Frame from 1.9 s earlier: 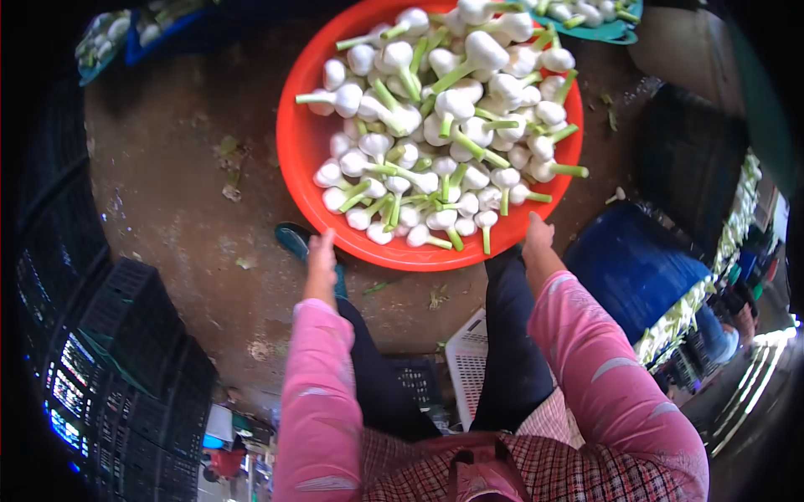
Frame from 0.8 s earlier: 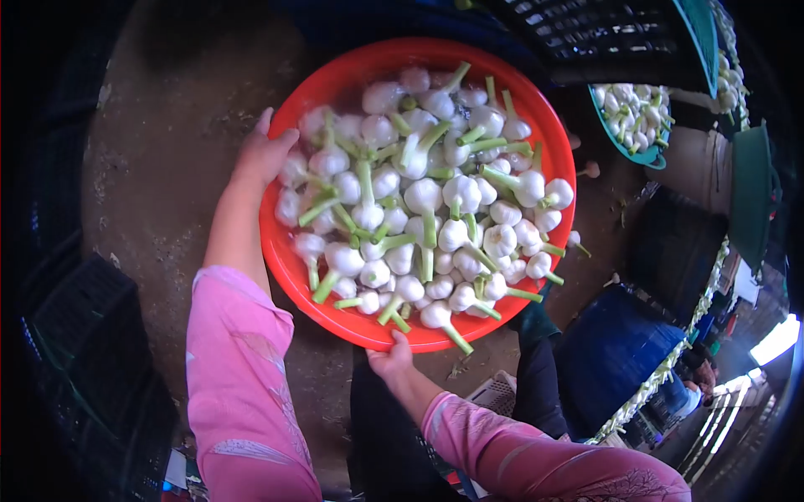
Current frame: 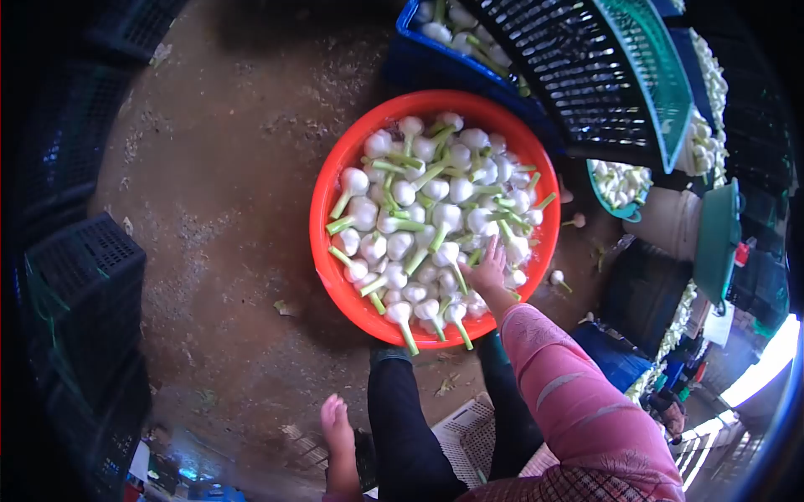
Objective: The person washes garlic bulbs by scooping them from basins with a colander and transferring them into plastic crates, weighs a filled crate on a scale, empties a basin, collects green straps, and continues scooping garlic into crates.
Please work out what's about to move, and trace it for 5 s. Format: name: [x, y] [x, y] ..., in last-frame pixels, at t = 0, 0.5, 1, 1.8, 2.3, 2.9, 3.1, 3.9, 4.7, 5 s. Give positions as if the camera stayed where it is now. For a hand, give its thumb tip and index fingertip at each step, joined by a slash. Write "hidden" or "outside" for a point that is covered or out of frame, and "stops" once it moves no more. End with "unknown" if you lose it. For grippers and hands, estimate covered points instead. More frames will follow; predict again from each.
steel colander: hidden hidden outside outside outside outside hidden hidden [565, 434] [615, 391]
left hand: [342, 403]/[335, 394] [411, 259]/[382, 243] [275, 421]/[261, 406] [67, 317]/[70, 315] unknown
right hand: [461, 263]/[493, 237] [467, 264]/[484, 239] [528, 370]/[526, 372] [407, 393]/[411, 388] outside outside unknown

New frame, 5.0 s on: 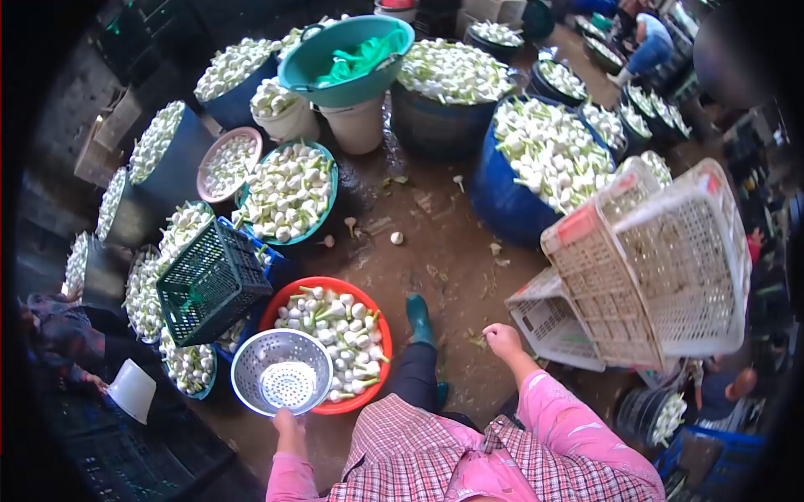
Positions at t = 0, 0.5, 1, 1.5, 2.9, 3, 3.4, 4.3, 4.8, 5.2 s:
steel colander: [281, 373] [331, 240] [375, 231] [340, 243] [333, 245] [330, 244] [319, 256] [272, 198] [229, 134] [224, 142]
small garlic bulb with stem: [459, 179] [459, 179] [459, 179] [438, 186] hidden hidden hidden hidden hidden hidden
left hand: [291, 404]/[287, 394] [327, 261]/[330, 259] [382, 232]/[378, 237] [357, 236]/[353, 242] [350, 255]/[349, 265] [348, 254]/[346, 264] [338, 262]/[330, 278] [268, 224]/[270, 227] [249, 202]/[255, 205] [241, 185]/[243, 188]
right hand: [491, 332]/[489, 331] [485, 207]/[488, 215] [448, 172]/[451, 175] [434, 189]/[434, 186] [297, 199]/[292, 186] [297, 198]/[290, 188] [312, 241]/[312, 239] [290, 174]/[293, 180] [238, 130]/[239, 121] [230, 138]/[225, 131]

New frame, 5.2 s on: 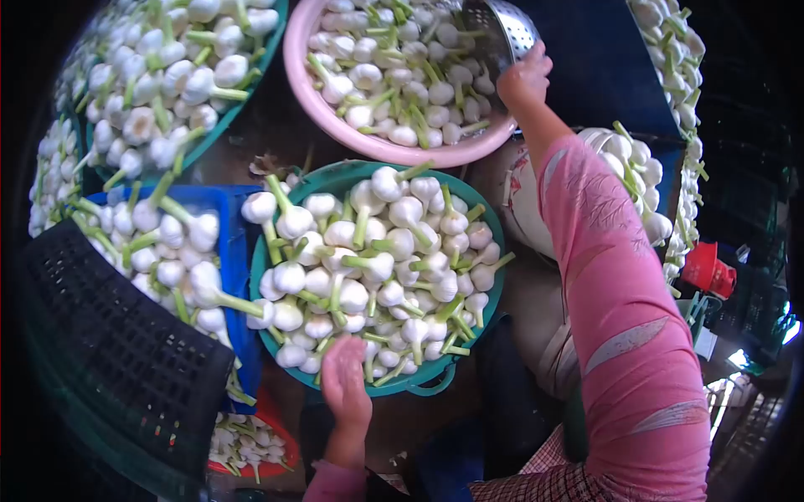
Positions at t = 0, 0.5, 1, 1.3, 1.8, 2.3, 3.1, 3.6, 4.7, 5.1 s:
steel colander: [499, 38] [471, 94] [440, 91] [433, 82] [449, 79] [452, 176] hidden hidden [428, 64] [410, 63]
left hand: [355, 354]/[348, 333] [343, 57]/[334, 75] [400, 52]/[390, 45] [413, 69]/[391, 47] [276, 363]/[272, 347] [128, 190]/[236, 90] unknown
right hand: [519, 70]/[540, 47] [497, 106]/[511, 96] [452, 110]/[447, 106] [448, 104]/[441, 102] [477, 130]/[471, 125] [544, 266]/[528, 233] unknown

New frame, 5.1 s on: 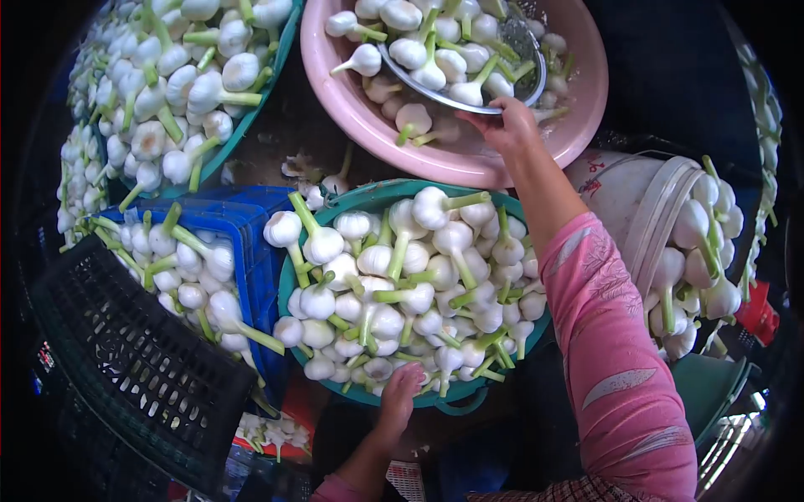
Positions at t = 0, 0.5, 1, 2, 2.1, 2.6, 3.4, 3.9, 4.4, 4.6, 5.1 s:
steel colander: [462, 53] [558, 157] hidden outside outside [203, 449] [222, 393] [232, 388] [237, 405] [239, 390] [247, 403]
left hand: [412, 373]/[418, 364] [309, 452]/[292, 365] unknown
right hand: [491, 100]/[483, 98] [624, 295]/[624, 262] unknown

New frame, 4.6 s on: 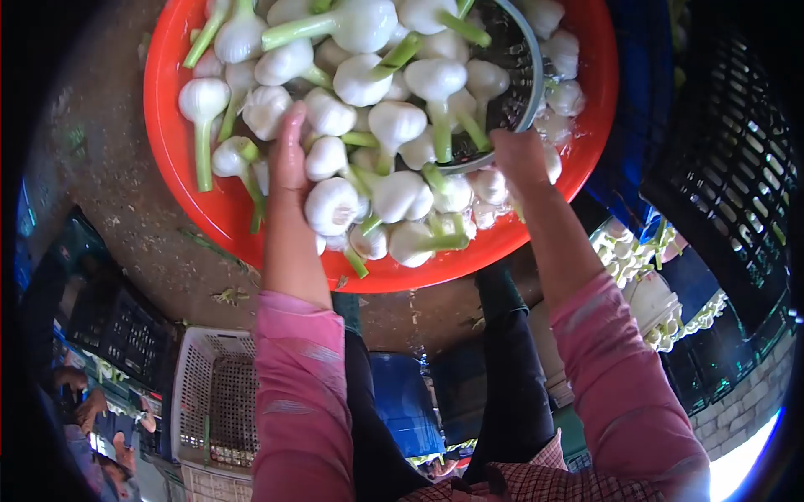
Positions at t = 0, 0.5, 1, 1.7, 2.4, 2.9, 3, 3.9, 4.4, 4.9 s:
steel colander: [440, 78] [430, 114] [426, 101] [429, 161] hidden hidden hidden outside [436, 37] [499, 98]
left hand: [297, 108]/[309, 103] [311, 147]/[294, 103] [352, 128]/[338, 86] [266, 81]/[300, 62] unknown
right hand: [495, 132]/[502, 123] [487, 170]/[486, 168] [475, 133]/[470, 140] [511, 205]/[505, 168] outside/[681, 465] unknown

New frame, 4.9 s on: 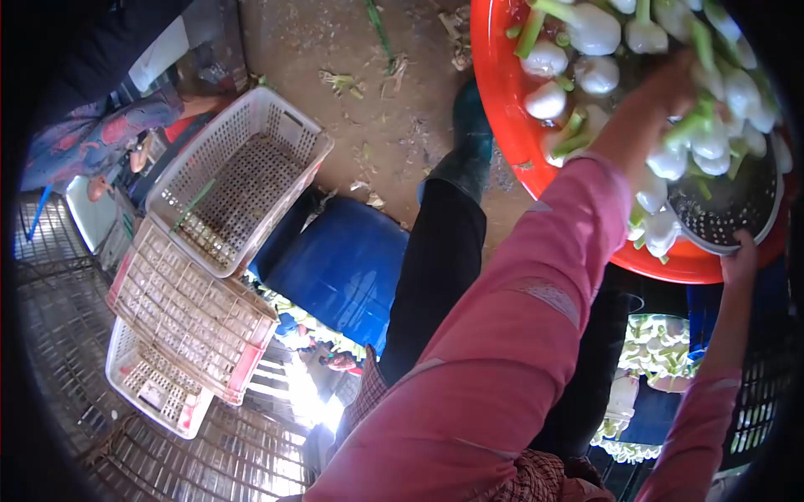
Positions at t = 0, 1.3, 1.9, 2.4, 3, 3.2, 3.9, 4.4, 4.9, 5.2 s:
steel colander: [719, 182] hidden hidden [754, 237] hidden hidden hidden hidden hidden hidden
handful of garlic bulbs: hidden hidden hidden hidden [691, 132] [689, 125] [740, 219] hidden hidden hidden

